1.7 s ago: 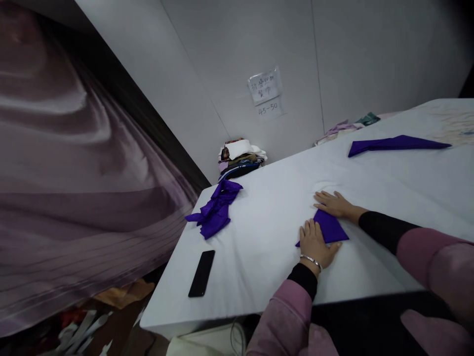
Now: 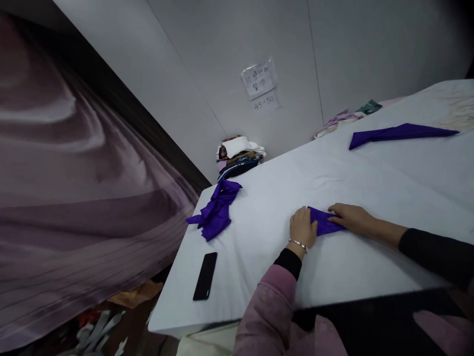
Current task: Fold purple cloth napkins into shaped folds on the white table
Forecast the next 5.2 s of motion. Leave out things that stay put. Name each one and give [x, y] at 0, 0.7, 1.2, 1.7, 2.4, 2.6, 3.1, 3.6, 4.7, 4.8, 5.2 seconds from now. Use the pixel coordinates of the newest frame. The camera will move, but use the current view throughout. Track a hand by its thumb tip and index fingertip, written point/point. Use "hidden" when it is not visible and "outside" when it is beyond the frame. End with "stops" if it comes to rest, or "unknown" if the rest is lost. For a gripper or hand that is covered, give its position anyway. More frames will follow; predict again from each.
left hand: [316, 223]/[311, 210] [327, 227]/[324, 207] [326, 228]/[315, 211] [324, 227]/[319, 209] [312, 236]/[300, 218] [310, 243]/[295, 223] [290, 245]/[291, 240] [295, 244]/[298, 242] [302, 236]/[300, 222] [315, 231]/[304, 215] [320, 234]/[301, 217]
right hand: [328, 218]/[327, 213] [296, 221]/[293, 207] [325, 220]/[318, 204] [304, 216]/[300, 201] [302, 224]/[296, 210] [302, 225]/[297, 211] [306, 224]/[300, 211] [305, 225]/[299, 211] [301, 224]/[297, 210] stops

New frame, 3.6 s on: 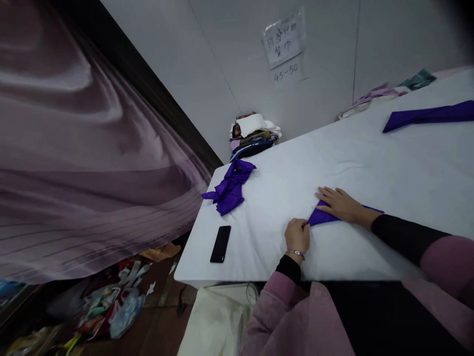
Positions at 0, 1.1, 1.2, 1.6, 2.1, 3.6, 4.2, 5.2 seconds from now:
left hand: [307, 226]/[310, 224] [315, 219]/[314, 206] [329, 216]/[319, 199] [333, 219]/[314, 202] [334, 219]/[315, 202] unknown
right hand: [319, 209]/[313, 196] [314, 208]/[311, 195] [315, 207]/[310, 194] [315, 205]/[309, 194] [337, 208]/[331, 189] [314, 202]/[308, 191] [348, 215]/[340, 197] [326, 217]/[320, 198]

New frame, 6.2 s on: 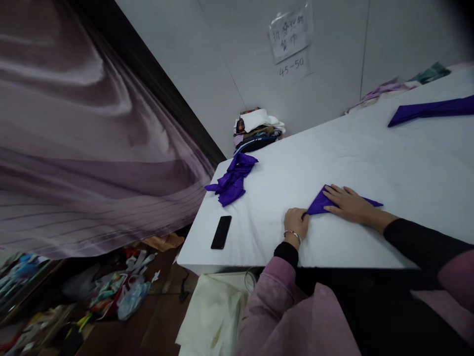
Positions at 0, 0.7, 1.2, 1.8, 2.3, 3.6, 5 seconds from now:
left hand: [306, 215]/[309, 212] [303, 217]/[304, 217] [311, 217]/[307, 211] [303, 219]/[307, 213] [350, 202]/[335, 185] [339, 198]/[328, 187] [346, 200]/[326, 188]
right hand: [324, 209]/[320, 191] [324, 210]/[321, 193] [324, 211]/[319, 192] [325, 211]/[319, 192] [328, 212]/[318, 193] [370, 200]/[373, 206] [358, 221]/[355, 197]

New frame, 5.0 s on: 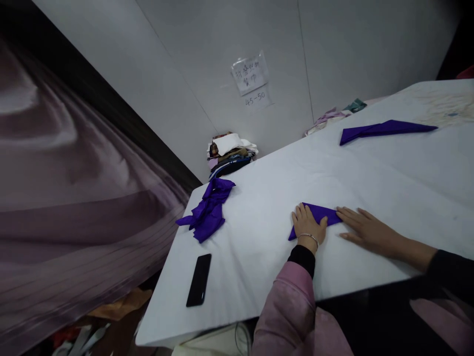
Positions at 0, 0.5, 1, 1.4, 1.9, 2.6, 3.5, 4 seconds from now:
left hand: [326, 217]/[306, 206] [323, 222]/[311, 204] [314, 226]/[300, 209] [310, 232]/[290, 217] [296, 241]/[289, 230] [289, 240]/[293, 237] [293, 241]/[295, 235] [288, 244]/[293, 241]
right hand: [342, 237]/[333, 213] [305, 225]/[297, 207] [307, 227]/[299, 208] stops

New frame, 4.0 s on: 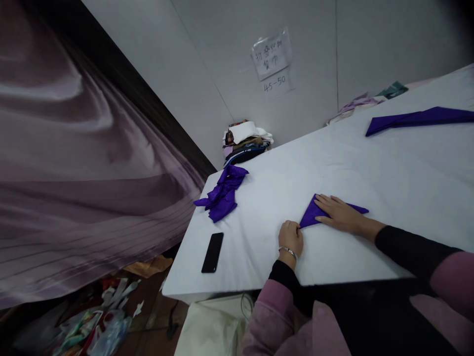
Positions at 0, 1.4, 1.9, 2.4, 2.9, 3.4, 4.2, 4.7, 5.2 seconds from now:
purple napkin folded into a triangle: [321, 212] [321, 212] [321, 212] [321, 212] [321, 212] [327, 208] [331, 209] [344, 203] [350, 180]
left hand: [295, 231]/[301, 229] [328, 229]/[308, 211] [331, 221]/[314, 203] [335, 217]/[317, 201] [336, 215]/[319, 204] [322, 206]/[314, 197] [325, 210]/[326, 203] [333, 208]/[335, 201] [343, 189]/[343, 185]
right hand: [317, 219]/[311, 200] [316, 220]/[310, 200] [316, 220]/[310, 201] [319, 221]/[310, 202] [347, 222]/[338, 200] [350, 221]/[340, 200] [343, 210]/[330, 193] [348, 211]/[331, 205] [367, 191]/[353, 188]

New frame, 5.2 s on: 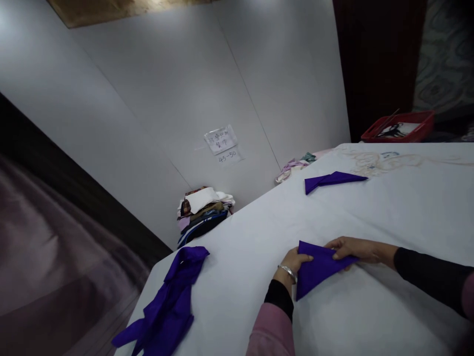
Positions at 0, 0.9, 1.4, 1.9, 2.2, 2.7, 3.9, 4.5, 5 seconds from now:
purple napkin folded into a triangle: [317, 266] [330, 256] [333, 270] [335, 279] [337, 280] [338, 281] [345, 295] [342, 291] [342, 291]
left hand: [315, 260]/[312, 253] [322, 251]/[317, 247] [316, 255]/[313, 251] [311, 261]/[312, 257] [313, 263]/[313, 259] [316, 264]/[315, 261] [320, 273]/[319, 271] [316, 267]/[315, 265] [317, 267]/[315, 265]
right hand: [334, 260]/[322, 257] [337, 230]/[330, 223] [340, 237]/[326, 223] [347, 247]/[332, 225] [350, 247]/[345, 233] [350, 246]/[353, 245] [360, 258]/[372, 270] [352, 253]/[354, 260] [357, 253]/[348, 255]

